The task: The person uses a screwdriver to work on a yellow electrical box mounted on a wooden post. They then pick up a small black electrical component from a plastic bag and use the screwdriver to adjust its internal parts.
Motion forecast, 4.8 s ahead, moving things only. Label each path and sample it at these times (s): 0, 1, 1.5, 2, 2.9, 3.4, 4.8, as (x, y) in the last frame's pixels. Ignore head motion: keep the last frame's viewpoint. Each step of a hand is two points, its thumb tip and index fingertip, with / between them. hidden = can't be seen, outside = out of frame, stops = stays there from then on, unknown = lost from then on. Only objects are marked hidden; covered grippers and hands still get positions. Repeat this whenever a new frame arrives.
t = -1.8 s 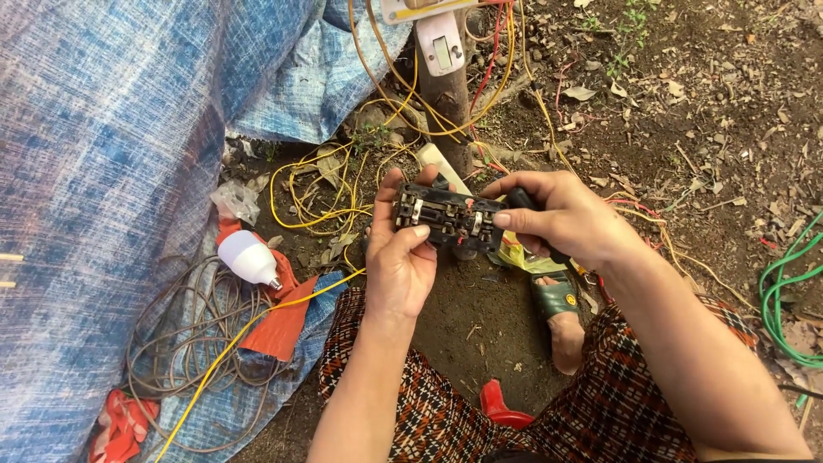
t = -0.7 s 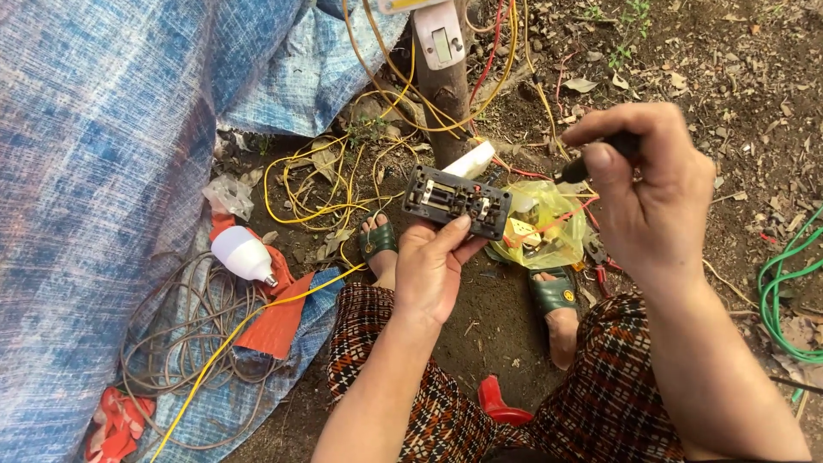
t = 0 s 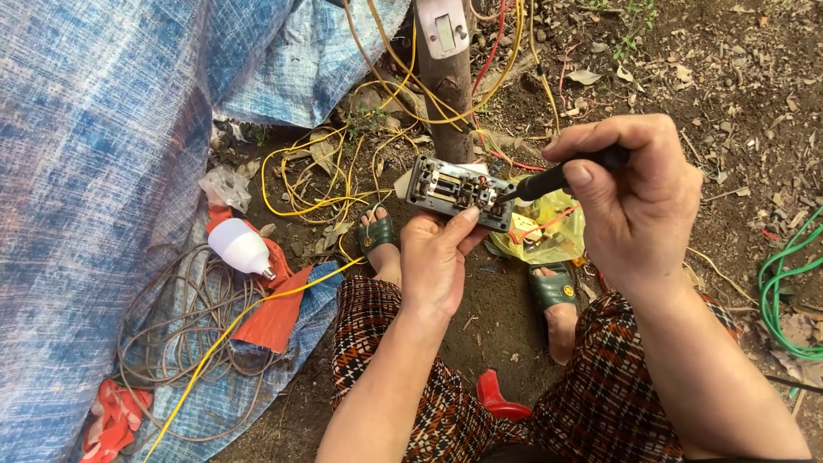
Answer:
black-handled screwdriver: (563, 175) (570, 172) (553, 165) (555, 168) (553, 162) (558, 165) (541, 165)
left hand: (470, 215)/(468, 213) (472, 217)/(474, 214) (471, 216)/(471, 210) (471, 216)/(473, 210) (473, 216)/(473, 213) (476, 219)/(478, 213) (455, 211)/(440, 223)
right hand: (565, 162)/(594, 142) (582, 152)/(614, 135) (554, 174)/(572, 124) (558, 172)/(572, 138) (580, 163)/(588, 115) (572, 173)/(586, 112) (541, 163)/(556, 137)

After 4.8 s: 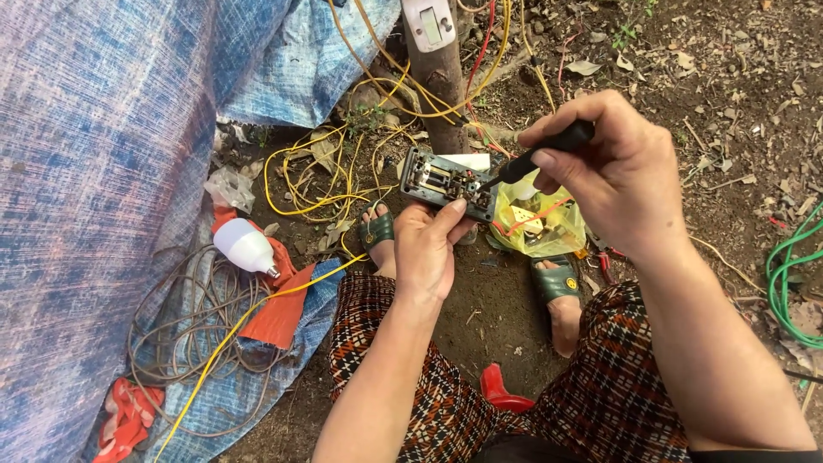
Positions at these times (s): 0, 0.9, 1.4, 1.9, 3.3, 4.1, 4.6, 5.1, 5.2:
black electrical socket block with cream plastic part: (449, 185) (460, 182) (458, 181) (463, 184) (463, 184) (468, 169) (478, 139) (483, 143) (486, 143)
black-handled screwdriver: (535, 158) (561, 148) (551, 156) (556, 153) (539, 180) (530, 145) (531, 76) (530, 88) (529, 88)
left hand: (454, 207)/(440, 219) (465, 209)/(462, 204) (467, 211)/(464, 207) (469, 210)/(467, 204) (469, 208)/(467, 207) (464, 184)/(468, 180) (471, 152)/(477, 147) (481, 156)/(484, 150) (485, 156)/(486, 150)
right hand: (535, 156)/(548, 130) (562, 143)/(590, 113) (553, 173)/(556, 132) (564, 160)/(583, 115) (531, 201)/(571, 155) (515, 162)/(523, 127) (515, 74)/(520, 16) (517, 84)/(529, 27) (536, 84)/(529, 21)

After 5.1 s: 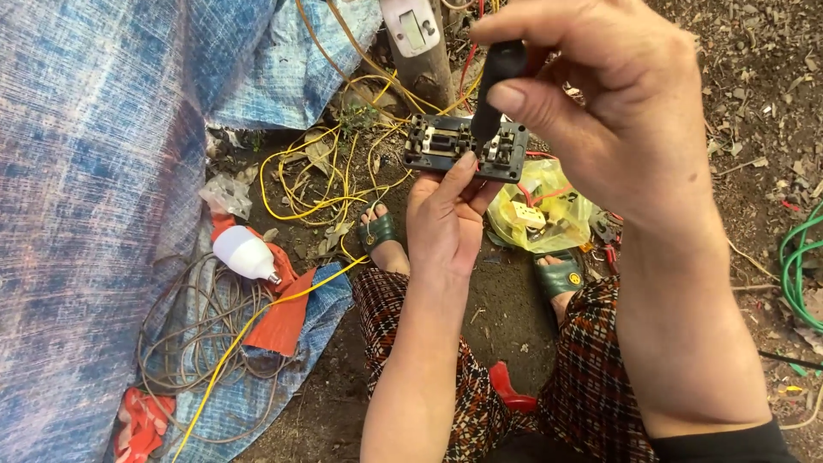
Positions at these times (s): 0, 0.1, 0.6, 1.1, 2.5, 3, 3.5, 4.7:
black-handled screwdriver: (494, 98) (493, 98) (503, 94) (523, 89) (519, 112) (526, 107) (531, 94) (552, 88)
left hand: (463, 162)/(468, 154) (467, 162)/(470, 154) (472, 164)/(472, 156) (474, 165)/(474, 152) (480, 167)/(480, 156) stops
right hand: (481, 93)/(486, 33) (502, 92)/(485, 27) (512, 80)/(504, 15) (489, 106)/(537, 36) (511, 126)/(512, 74) (512, 128)/(518, 29) (518, 98)/(545, 30) (543, 83)/(567, 27)

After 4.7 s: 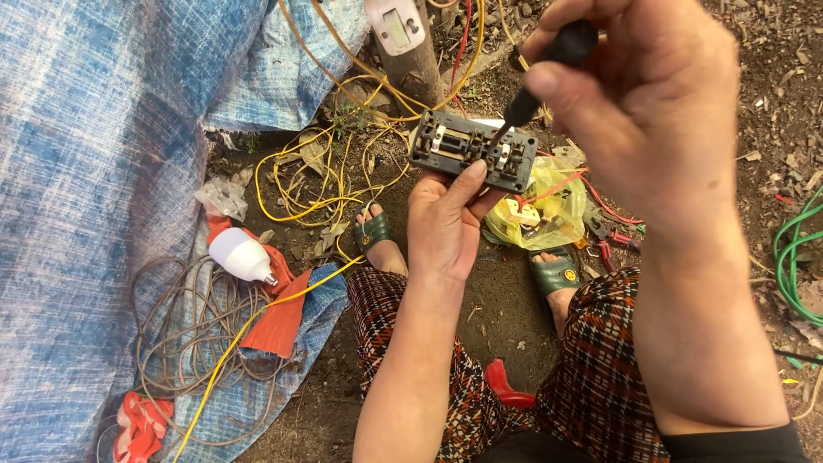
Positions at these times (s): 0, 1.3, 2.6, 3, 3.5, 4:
black-handled screwdriver: (540, 82) (530, 99) (524, 105) (527, 109) (522, 103) (531, 84)
left hand: (474, 170)/(476, 157) (462, 166)/(467, 164) (467, 163)/(476, 160) (461, 160)/(472, 160) (446, 155)/(458, 150) (443, 154)/(456, 157)
right hand: (532, 77)/(553, 20) (529, 95)/(571, 27) (509, 112)/(531, 50) (505, 113)/(536, 71) (523, 95)/(542, 31) (528, 64)/(562, 11)

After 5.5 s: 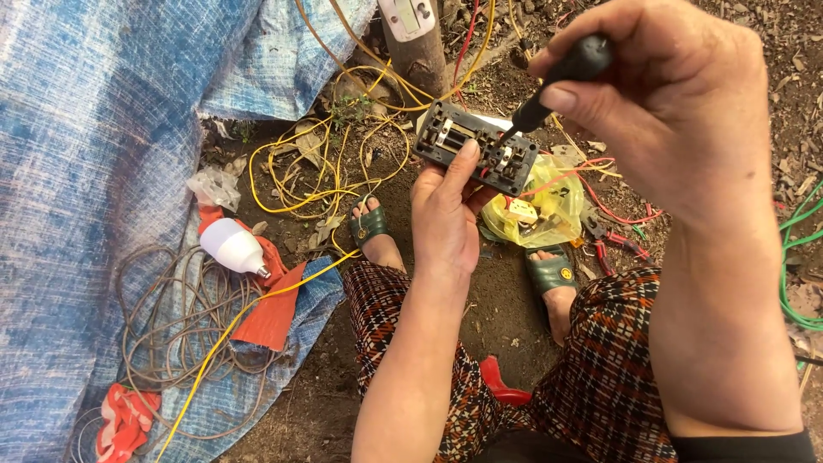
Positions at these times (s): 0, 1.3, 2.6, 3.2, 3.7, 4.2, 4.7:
black electrical socket block with cream plastic part: (475, 148) (475, 146) (474, 144) (489, 154) (486, 154) (483, 161) (484, 163)
black-handled screwdriver: (550, 93) (550, 87) (559, 102) (603, 68) (645, 57) (532, 124) (527, 127)
left hand: (465, 151)/(474, 152) (453, 146)/(468, 153) (463, 160)/(467, 150) (480, 174)/(484, 158) (471, 176)/(472, 161) (478, 183)/(480, 172) (478, 182)/(482, 168)
right hand: (545, 94)/(557, 49) (525, 85)/(567, 64) (547, 114)/(569, 59) (629, 42)/outside (665, 2)/outside (503, 159)/(492, 112) (505, 158)/(492, 118)

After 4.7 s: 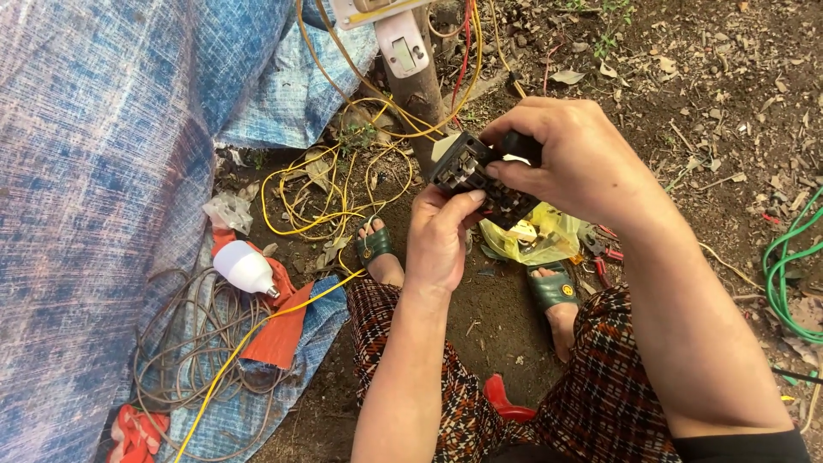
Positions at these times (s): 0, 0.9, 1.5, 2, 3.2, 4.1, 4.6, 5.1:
black electrical socket block with cream plastic part: (481, 180) (474, 182) (461, 196) (468, 194) (473, 203) (471, 200) (469, 199) (469, 176)
black-handled screwdriver: (519, 147) (560, 121) (535, 136) (534, 130) (548, 151) (548, 158) (555, 147) (576, 120)
left hand: (476, 198)/(479, 184) (451, 194)/(454, 175) (433, 202)/(448, 172) (446, 200)/(452, 178) (447, 207)/(448, 183) (444, 204)/(454, 173) (443, 201)/(446, 187) (448, 185)/(446, 159)
right hand: (501, 175)/(488, 139) (514, 155)/(505, 110) (493, 167)/(487, 134) (488, 165)/(481, 124) (515, 184)/(501, 169) (513, 179)/(502, 164) (512, 165)/(523, 148) (526, 131)/(536, 119)

